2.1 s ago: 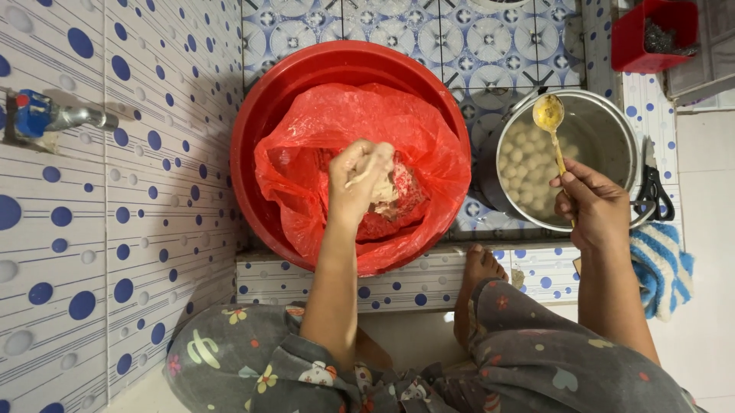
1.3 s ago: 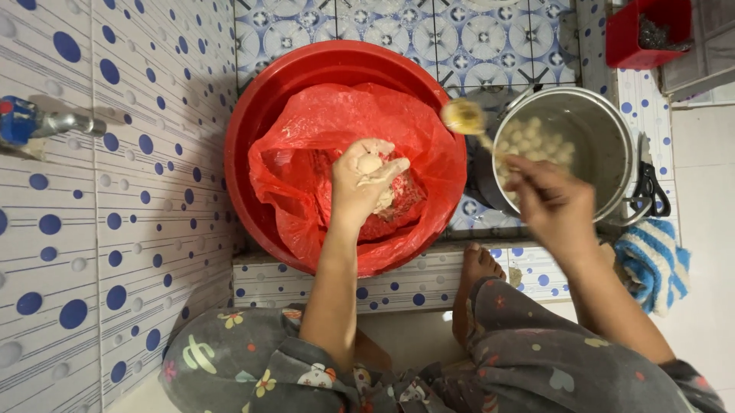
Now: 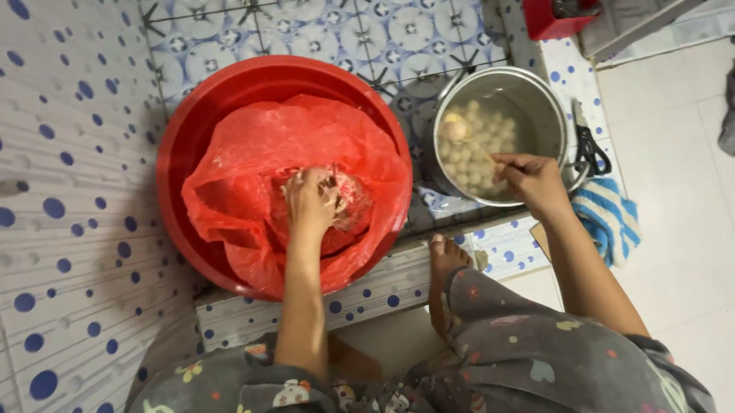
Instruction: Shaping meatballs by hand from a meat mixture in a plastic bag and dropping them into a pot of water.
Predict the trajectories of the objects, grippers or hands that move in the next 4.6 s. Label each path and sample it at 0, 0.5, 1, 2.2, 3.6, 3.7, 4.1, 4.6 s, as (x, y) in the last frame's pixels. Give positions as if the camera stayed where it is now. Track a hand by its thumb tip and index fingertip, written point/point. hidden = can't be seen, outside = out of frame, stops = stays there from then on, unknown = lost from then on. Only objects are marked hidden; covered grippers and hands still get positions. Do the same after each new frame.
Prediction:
gold spoon: (480, 148) (502, 147) (498, 146) (491, 137) (484, 141) (484, 141) (482, 139) (450, 138)
handful of meat paste: (323, 190) (321, 191) (318, 193) (314, 204) (323, 205) (323, 201) (317, 204) (323, 202)
left hand: (338, 192)/(327, 176) (325, 206)/(319, 192) (320, 171)/(310, 164) (303, 177)/(314, 185) (329, 177)/(325, 183) (333, 184)/(326, 171) (324, 184)/(322, 185) (334, 180)/(322, 178)
right hand: (501, 170)/(493, 158) (517, 166)/(511, 158) (515, 166)/(507, 157) (512, 164)/(508, 154) (505, 165)/(500, 156) (505, 165)/(500, 156) (503, 165)/(499, 155) (478, 167)/(470, 153)

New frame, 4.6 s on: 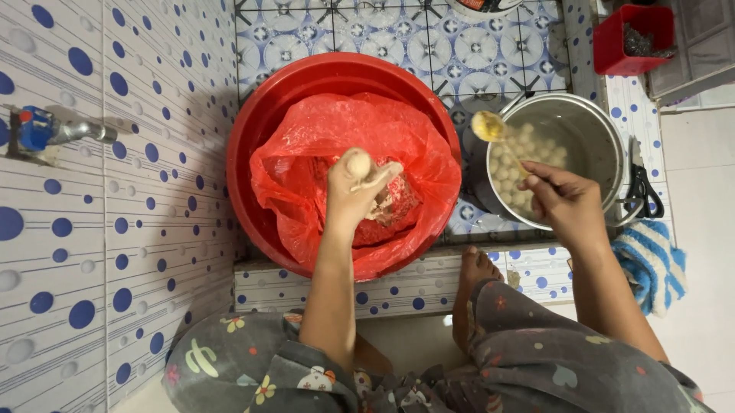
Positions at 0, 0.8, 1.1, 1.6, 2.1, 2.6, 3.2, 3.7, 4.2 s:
gold spoon: (506, 147) (404, 162) (418, 184) (552, 166) (550, 167) (546, 170) (543, 158) (533, 156) (532, 151)
handful of meat paste: (372, 190) (378, 188) (346, 195) (374, 184) (370, 178) (359, 182) (365, 184) (366, 188) (372, 194)
pale meatball: (358, 164) (371, 161) (394, 170) (539, 151) hidden hidden hidden hidden hidden
left hand: (386, 171)/(375, 168) (397, 167)/(389, 161) (392, 175)/(392, 168) (381, 201)/(373, 180) (376, 185)/(373, 180) (370, 163)/(357, 151) (373, 155)/(372, 153) (376, 168)/(369, 170) (382, 173)/(373, 169)
right hand: (531, 180)/(525, 164) (449, 194)/(427, 176) (456, 206)/(442, 195) (570, 189)/(563, 179) (568, 189)/(561, 183) (563, 192)/(556, 186) (559, 185)/(555, 175) (550, 184)/(546, 174) (548, 179)/(544, 169)

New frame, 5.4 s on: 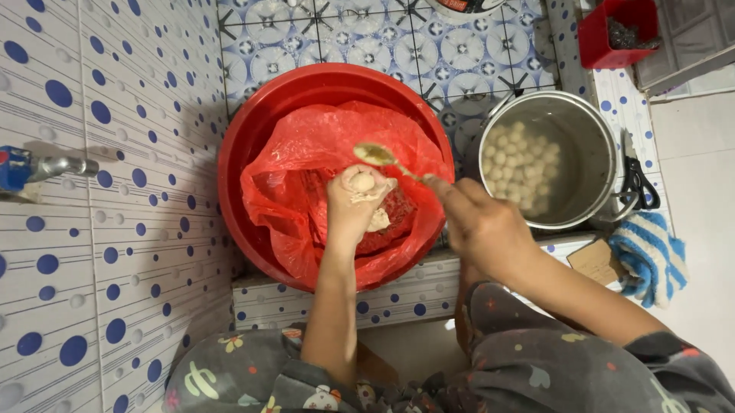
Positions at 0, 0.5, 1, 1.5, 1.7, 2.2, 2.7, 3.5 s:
gold spoon: (399, 166) (400, 198) (527, 169) (466, 180) (421, 213) (419, 217) (425, 210) (422, 207)
handful of meat paste: (372, 205) (339, 205) (370, 191) (376, 197) (374, 194) (360, 191) (356, 192) (355, 196)
pale meatball: (362, 181) (375, 187) (512, 151) hidden hidden hidden hidden hidden
left hand: (395, 187)/(381, 181) (379, 199)/(368, 183) (376, 189)/(372, 191) (381, 170)/(357, 185) (372, 162)/(364, 162) (370, 171)/(360, 170) (352, 162)/(361, 173) (373, 177)/(365, 173)
right hand: (459, 199)/(430, 180) (435, 217)/(419, 209) (540, 189)/(535, 180) (493, 197)/(486, 194) (454, 227)/(443, 220) (450, 235)/(439, 227) (454, 231)/(443, 221) (453, 231)/(443, 221)

